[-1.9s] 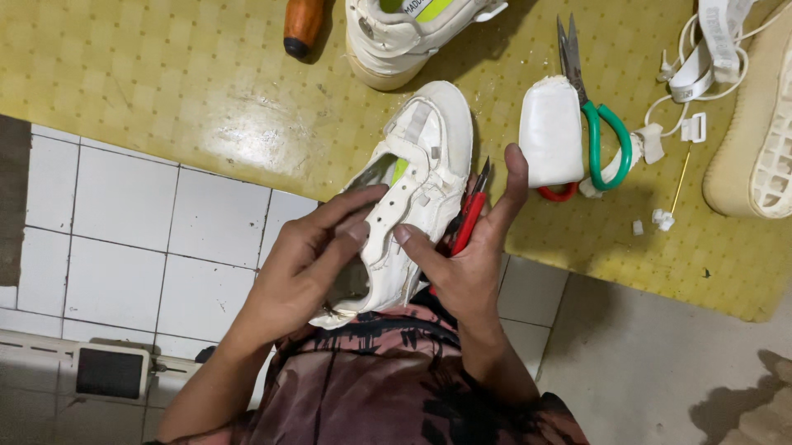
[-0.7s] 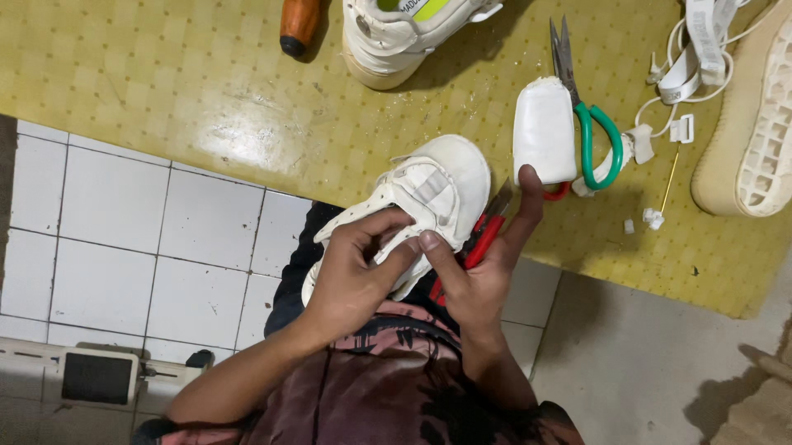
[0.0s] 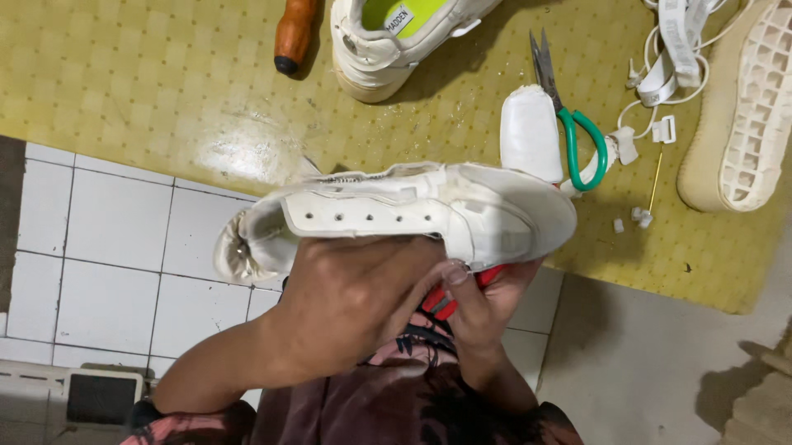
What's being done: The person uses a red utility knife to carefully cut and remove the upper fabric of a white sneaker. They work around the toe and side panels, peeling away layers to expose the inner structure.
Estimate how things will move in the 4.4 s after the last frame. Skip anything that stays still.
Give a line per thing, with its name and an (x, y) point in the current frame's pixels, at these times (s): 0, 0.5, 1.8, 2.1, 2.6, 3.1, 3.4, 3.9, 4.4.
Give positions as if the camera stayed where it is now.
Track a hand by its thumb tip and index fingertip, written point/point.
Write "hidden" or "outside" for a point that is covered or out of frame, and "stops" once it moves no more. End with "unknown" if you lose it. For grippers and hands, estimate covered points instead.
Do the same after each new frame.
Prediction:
white sneaker upper without sole: (396, 216) (408, 217) (407, 206) (405, 195) (400, 196) (423, 198) (500, 179) (451, 173) (428, 175)
red utility knife: (476, 282) (524, 263) (526, 254) (528, 249) (528, 239) (575, 249) (667, 268) (629, 215) (603, 205)
left hand: (431, 268)/(422, 285) (455, 260)/(459, 250) (444, 227)/(466, 213) (421, 211)/(428, 232) (359, 309)/(362, 353) (456, 302)/(458, 291) (437, 321)/(434, 300) (415, 220)/(408, 195) (373, 185)/(371, 215)
right hand: (456, 272)/(544, 219) (507, 252)/(591, 200) (509, 232)/(580, 196) (508, 225)/(574, 191) (506, 214)/(571, 183) (552, 217)/(651, 175) (652, 221)/outside (555, 233)/(704, 158) (518, 245)/(677, 150)

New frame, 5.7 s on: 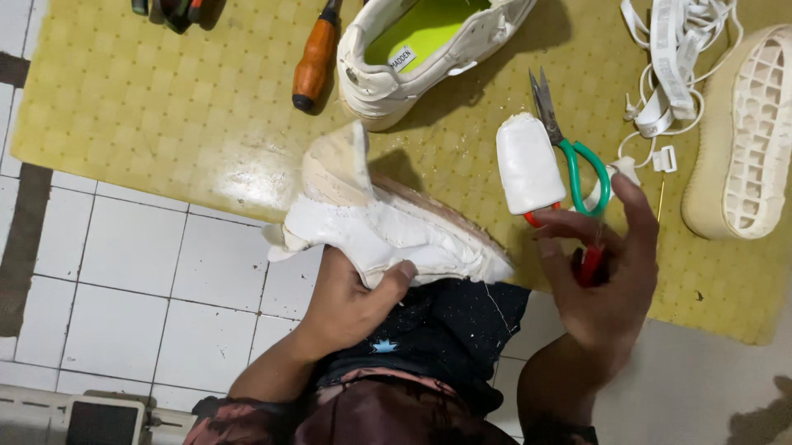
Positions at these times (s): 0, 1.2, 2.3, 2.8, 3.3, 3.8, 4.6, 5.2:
white sneaker upper without sole: (384, 229) (435, 248) (430, 266) (445, 257) (453, 250) (428, 236) (403, 221) (409, 220)
red utility knife: (592, 260) (563, 264) (566, 247) (584, 259) (546, 278) (553, 262) (551, 293) (538, 304)
left hand: (409, 269)/(399, 281) (459, 316)/(450, 317) (413, 318)/(409, 305) (450, 294)/(447, 284) (476, 283)/(460, 271) (437, 249)/(438, 227) (429, 259)/(418, 234) (436, 285)/(434, 275)
right hand: (536, 250)/(604, 188) (506, 293)/(562, 195) (495, 246)/(598, 173) (533, 225)/(629, 183) (478, 268)/(557, 218) (507, 255)/(565, 205) (489, 279)/(549, 240) (482, 297)/(523, 260)

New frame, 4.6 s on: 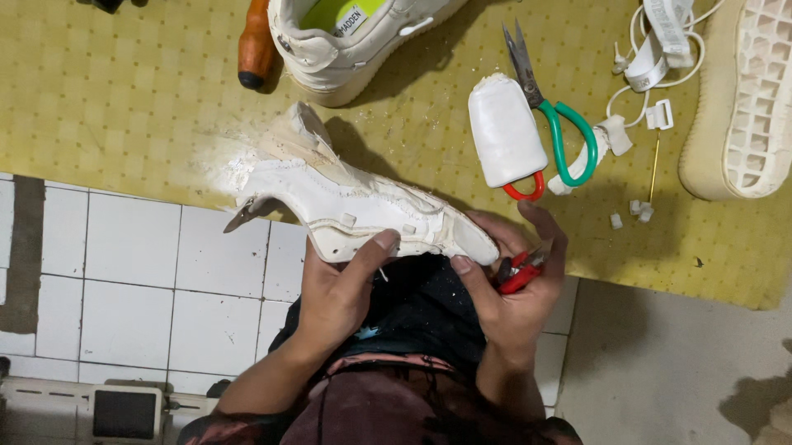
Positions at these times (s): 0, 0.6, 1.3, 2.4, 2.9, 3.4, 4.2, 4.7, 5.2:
white sneaker upper without sole: (359, 204) (369, 202) (381, 207) (412, 227) (418, 227) (419, 235) (426, 237) (421, 242) (418, 244)
red utility knife: (522, 272) (508, 285) (500, 275) (514, 243) (522, 279) (526, 275) (544, 264) (534, 256) (520, 259)
left hand: (390, 243)/(378, 217) (405, 270)/(402, 258) (426, 267)/(410, 255) (402, 278)/(344, 237) (447, 301)/(430, 284) (453, 305)/(440, 298) (444, 287)/(428, 282) (440, 274)/(403, 240) (431, 254)/(395, 230)
right hand: (456, 261)/(519, 215) (449, 281)/(491, 239) (449, 271)/(489, 221) (470, 238)/(507, 199) (465, 284)/(530, 247) (480, 296)/(530, 245) (494, 260)/(567, 211) (482, 246)/(551, 208) (446, 258)/(530, 212)

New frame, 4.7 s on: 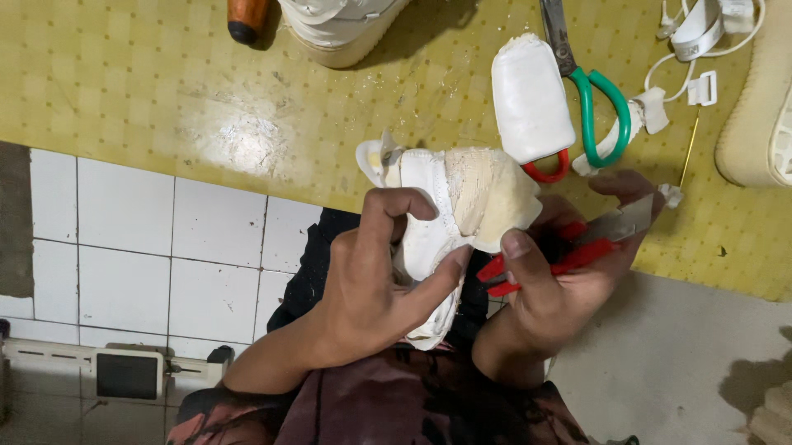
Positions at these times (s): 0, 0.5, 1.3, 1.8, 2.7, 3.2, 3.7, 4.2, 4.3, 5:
white sneaker upper without sole: (443, 229) (440, 231) (448, 230) (443, 227) (448, 218) (448, 217) (463, 204) (459, 205) (458, 205) (468, 208)
red utility knife: (575, 251) (558, 254) (570, 261) (547, 228) (492, 298) (498, 290) (515, 281) (505, 275) (509, 276) (534, 271)
left hand: (462, 264)/(423, 225) (453, 241)/(414, 214) (458, 241)/(427, 214) (449, 227)/(434, 192) (451, 266)/(408, 243) (458, 275)/(412, 242) (486, 262)/(444, 223) (481, 259)/(439, 220) (481, 257)/(439, 218) (490, 254)/(452, 209)
right hand: (516, 237)/(598, 196) (474, 249)/(572, 199) (500, 225)/(595, 218) (490, 211)/(554, 181) (491, 323)/(523, 262) (505, 314)/(504, 253) (524, 297)/(523, 236) (509, 293)/(518, 235) (514, 293)/(520, 236) (549, 272)/(511, 231)

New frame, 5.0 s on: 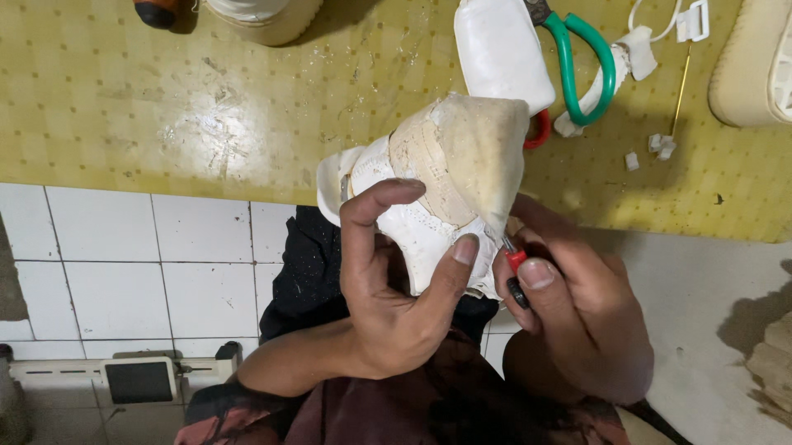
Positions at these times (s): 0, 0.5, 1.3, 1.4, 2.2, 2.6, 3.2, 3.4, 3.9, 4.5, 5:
red utility knife: (516, 262) (509, 255) (533, 267) (533, 267) (505, 258) (498, 260) (522, 268) (517, 266) (508, 262) (554, 249) (541, 242)
left hand: (465, 250)/(417, 203) (458, 247)/(413, 202) (469, 229)/(418, 194) (476, 231)/(418, 190) (476, 228)/(424, 179) (468, 232)/(414, 189) (467, 234)/(411, 193) (472, 237)/(413, 191) (468, 233)/(416, 185) (464, 233)/(417, 179) (460, 217)/(419, 171)
right hand: (531, 264)/(489, 217) (525, 266)/(502, 238) (548, 249)/(507, 303) (550, 252)/(513, 284) (522, 274)/(503, 217) (502, 279)/(507, 216) (539, 265)/(496, 213) (528, 271)/(496, 213) (520, 284)/(506, 215) (480, 247)/(641, 169) (485, 218)/(643, 192)

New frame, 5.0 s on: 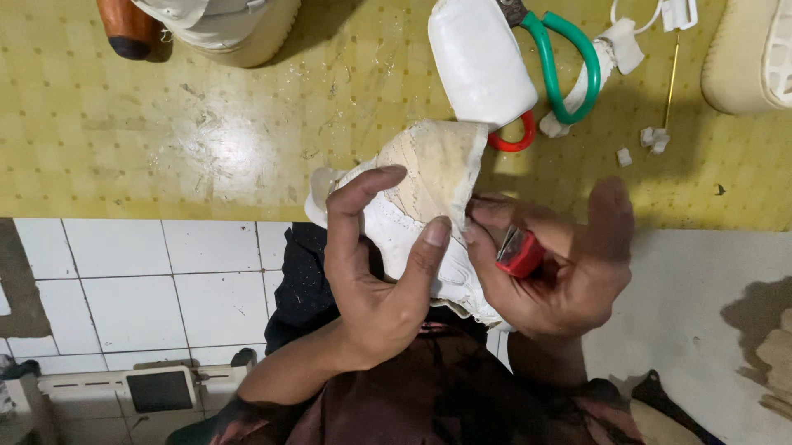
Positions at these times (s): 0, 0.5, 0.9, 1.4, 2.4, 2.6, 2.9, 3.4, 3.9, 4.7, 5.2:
white sneaker upper without sole: (415, 216) (432, 219) (428, 214) (428, 215) (453, 219) (457, 220) (457, 217) (454, 220) (456, 220) (458, 225) (465, 221)
red utility knife: (519, 252) (533, 192) (530, 191) (517, 252) (567, 268) (566, 271) (568, 258) (564, 258) (569, 278) (566, 269) (580, 274)
left hand: (435, 232)/(391, 188) (429, 219)/(403, 167) (404, 223)/(397, 167) (435, 256)/(401, 186) (471, 256)/(436, 184) (475, 258)/(442, 188) (470, 265)/(440, 192) (465, 269)/(433, 195) (470, 274)/(437, 205) (469, 266)/(431, 208) (476, 275)/(461, 244)
right hand: (466, 227)/(614, 201) (460, 198)/(520, 139) (456, 197)/(541, 122) (480, 215)/(496, 242) (484, 263)/(601, 178) (490, 265)/(602, 185) (491, 261)/(589, 190) (492, 260)/(552, 245) (485, 253)/(598, 228) (487, 258)/(587, 233) (493, 256)/(611, 227)

